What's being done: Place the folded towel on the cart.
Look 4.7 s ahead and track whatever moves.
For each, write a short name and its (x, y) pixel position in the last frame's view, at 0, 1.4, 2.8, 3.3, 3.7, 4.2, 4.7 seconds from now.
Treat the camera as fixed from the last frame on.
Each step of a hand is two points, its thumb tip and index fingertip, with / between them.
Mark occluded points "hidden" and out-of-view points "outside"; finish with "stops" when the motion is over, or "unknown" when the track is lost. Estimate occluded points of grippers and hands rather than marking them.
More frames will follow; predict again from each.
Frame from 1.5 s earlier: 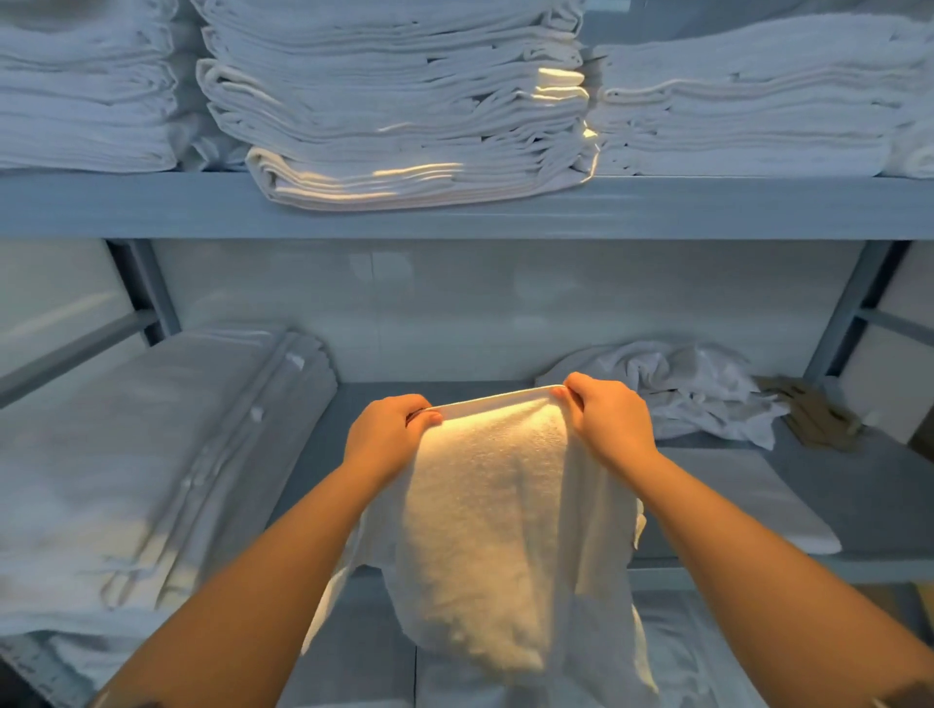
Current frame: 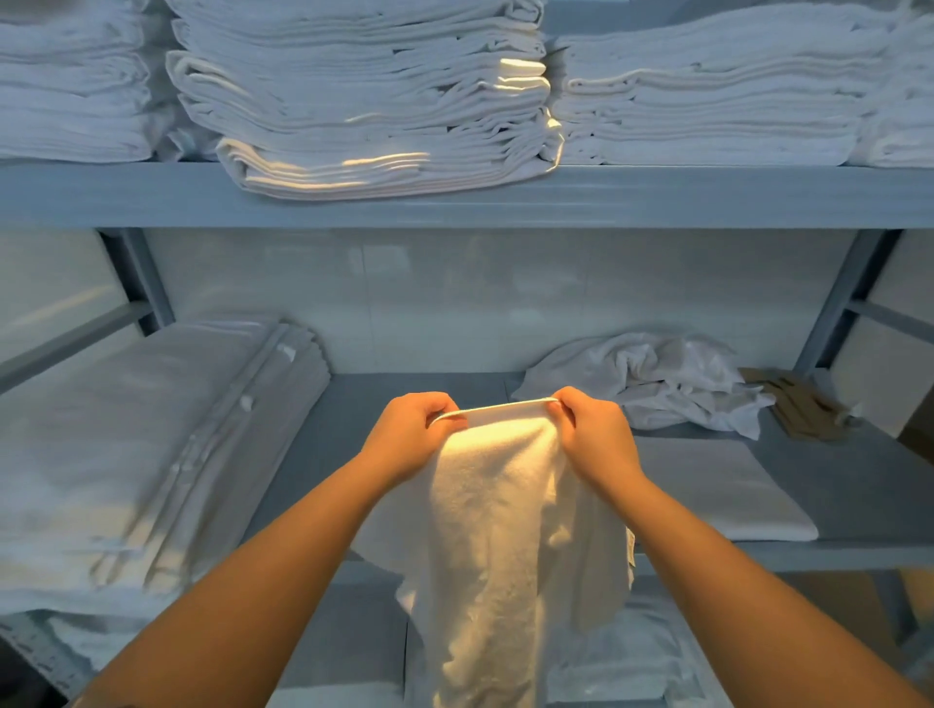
white towel: (496, 547) (462, 589) (477, 566) (472, 573) (445, 579) (425, 536) (400, 533)
left hand: (459, 417)/(457, 430) (512, 446)/(492, 452) (455, 413)/(457, 414) (465, 415)/(467, 415) (423, 405)/(431, 406) (365, 382)/(377, 384) (319, 348)/(337, 351)
right hand: (554, 401)/(561, 422) (470, 402)/(477, 398) (462, 416)/(470, 430) (466, 436)/(466, 429) (449, 430)/(466, 421) (435, 457)/(436, 439) (435, 514)/(440, 513)

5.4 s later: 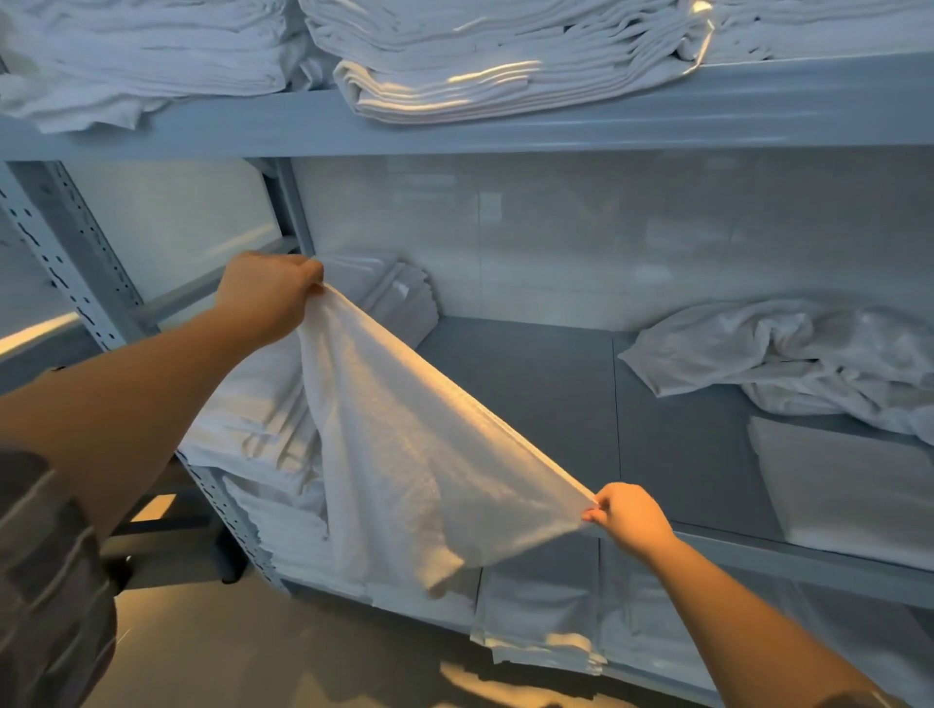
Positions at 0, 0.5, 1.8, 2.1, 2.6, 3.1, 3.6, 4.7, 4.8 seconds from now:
white towel: (416, 460) (463, 469) (509, 456) (516, 454) (511, 415) stops
left hand: (296, 286)/(303, 284) (288, 353)/(293, 359) (411, 352)/(416, 353) (440, 371)/(441, 355) (505, 383)/(502, 365) (510, 364)/(507, 348) (453, 352)/(451, 347) (503, 399)/(504, 379) (505, 394)/(505, 375)
right hand: (581, 512)/(609, 525) (661, 399)/(664, 400) (618, 371)/(622, 367) (590, 385)/(608, 364) (510, 385)/(517, 370) (513, 365)/(521, 351) (577, 364)/(590, 354) (509, 397)/(509, 381) (510, 391)/(511, 376)

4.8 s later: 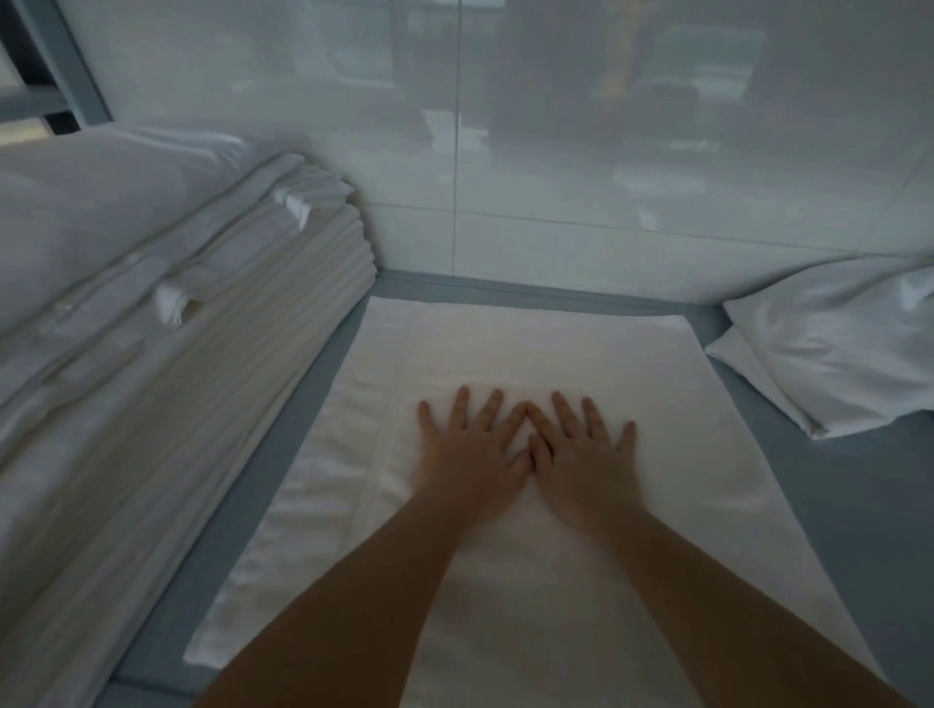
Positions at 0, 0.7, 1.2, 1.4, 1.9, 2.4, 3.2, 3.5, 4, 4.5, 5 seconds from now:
left hand: (527, 442)/(518, 395) (472, 489)/(473, 438) (363, 539)/(350, 477) (505, 611)/(506, 545) (412, 614)/(380, 519) (480, 589)/(444, 504) (387, 485)/(330, 437) (393, 484)/(326, 437) (445, 444)/(361, 407) (448, 446)/(372, 407) (495, 450)/(452, 408)
right hand: (534, 434)/(531, 396) (564, 477)/(568, 436) (685, 566)/(696, 511) (538, 589)/(541, 522) (725, 655)/(761, 582) (543, 610)/(535, 539) (356, 407)/(349, 373) (373, 374)/(364, 349) (368, 362)/(366, 332) (408, 424)/(390, 401) (459, 398)/(443, 372)

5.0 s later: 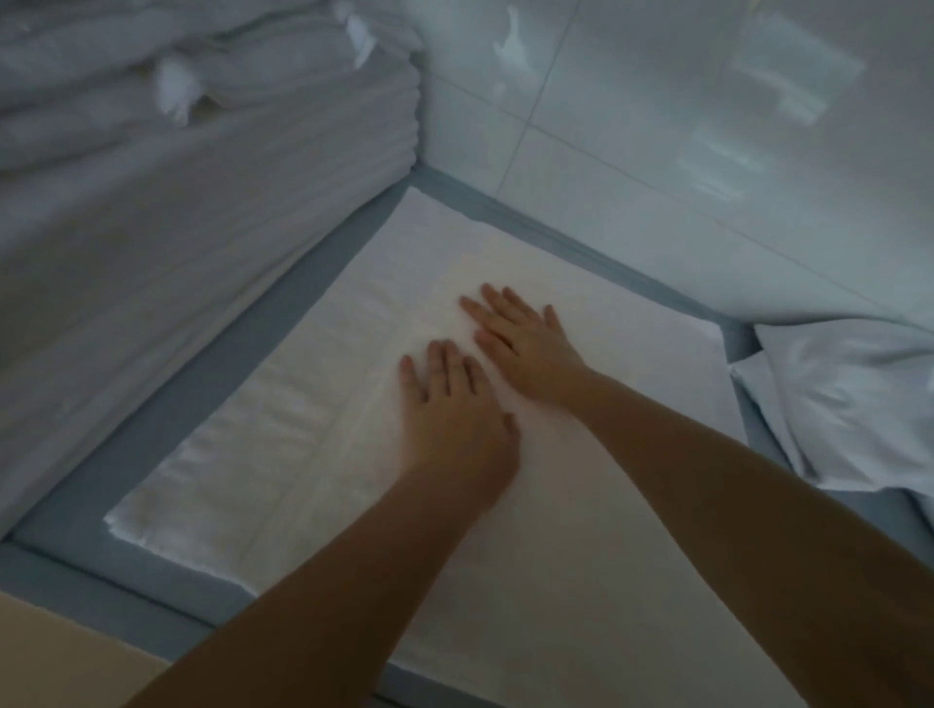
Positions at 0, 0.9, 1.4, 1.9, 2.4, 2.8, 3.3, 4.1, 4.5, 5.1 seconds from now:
white towel: (504, 431) (504, 431) (504, 431) (504, 431) (504, 431) (504, 431) (504, 431) (504, 431) (504, 431) (512, 478)
left hand: (508, 402)/(471, 341) (655, 506)/(637, 432) (625, 491)/(626, 436) (585, 529)/(582, 445) (386, 492)/(393, 411) (301, 519)/(321, 424) (209, 552)/(242, 467) (216, 636)/(197, 490) (305, 673)/(315, 536) (212, 661)/(305, 570)
right hand: (478, 333)/(466, 298) (617, 380)/(612, 346) (677, 471)/(685, 427) (691, 568)/(706, 510) (473, 549)/(507, 479) (592, 607)/(631, 544) (228, 457)/(168, 429) (281, 492)/(290, 415) (561, 694)/(602, 599) outside

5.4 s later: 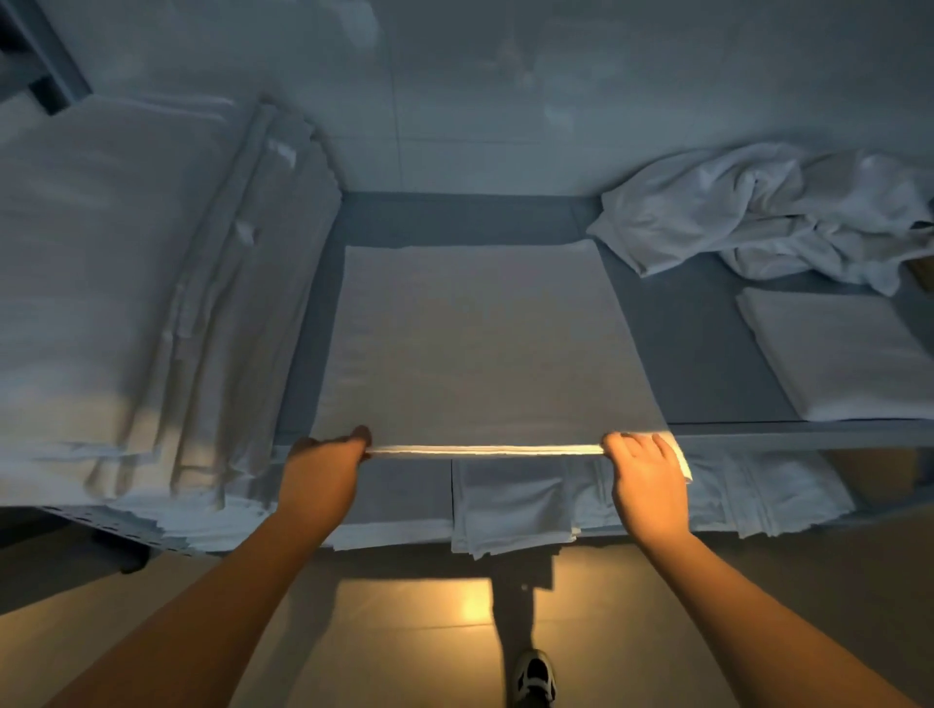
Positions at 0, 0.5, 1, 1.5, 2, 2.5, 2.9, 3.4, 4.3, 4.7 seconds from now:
white towel: (482, 347) (487, 372) (497, 376) (487, 379) (480, 381) (483, 375) (492, 373) (494, 373) (486, 374) (485, 384)
left hand: (355, 459)/(360, 449) (317, 421)/(323, 416) (356, 318)/(334, 319) (379, 307)/(369, 301) (376, 313)/(365, 315) (381, 300)/(369, 305) (471, 302)/(461, 305) (498, 298)/(485, 299) (434, 319)/(426, 306) (418, 316)/(412, 308)
right hand: (630, 467)/(611, 456) (711, 437)/(677, 404) (653, 318)/(675, 327) (558, 306)/(578, 302) (424, 319)/(437, 314) (426, 307)/(444, 305) (510, 317)/(524, 316) (565, 315)/(582, 313) (523, 320)/(532, 307) (528, 314)/(543, 316)

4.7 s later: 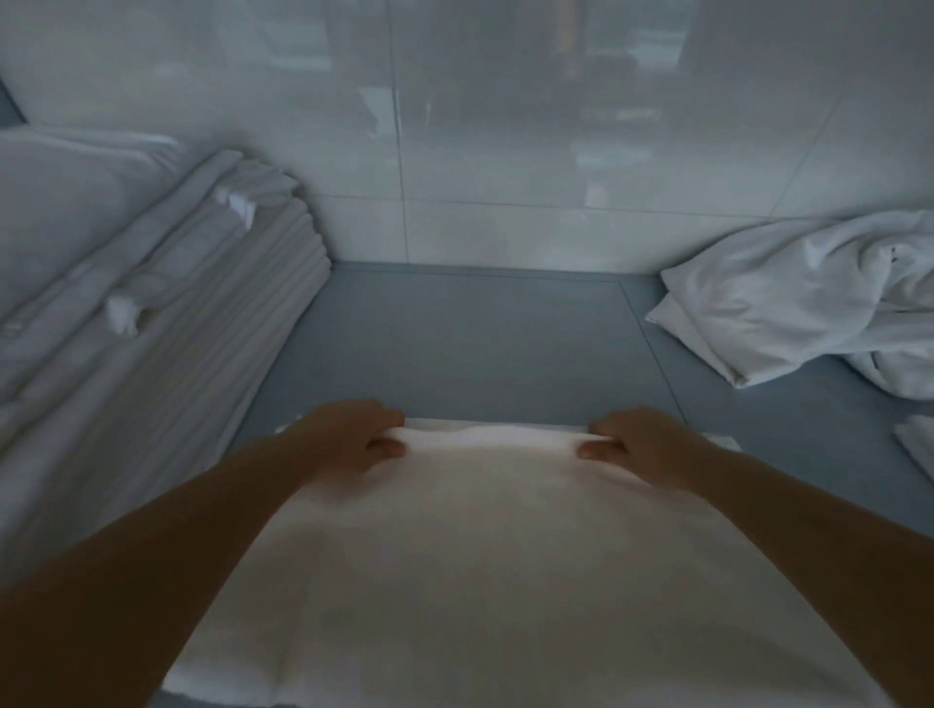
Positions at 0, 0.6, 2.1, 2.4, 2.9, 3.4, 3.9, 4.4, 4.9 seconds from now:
white towel: (504, 562) outside (500, 659) (498, 603) (497, 551) stops
left hand: (405, 437)/(399, 422) (277, 526)/(251, 531) (367, 467)/(361, 451) (380, 443)/(358, 438) (370, 400)/(363, 393) (492, 478)/(479, 429) (419, 493)/(404, 436) (481, 582)/(464, 510) (609, 563)/(588, 494)
right hand: (574, 446)/(596, 446) (766, 563)/(762, 543) (632, 471)/(622, 450) (595, 451)/(608, 444) (604, 425)/(607, 410) (500, 477)/(493, 432) (563, 498)/(568, 443) (533, 569)/(545, 503) (643, 558)/(628, 498)

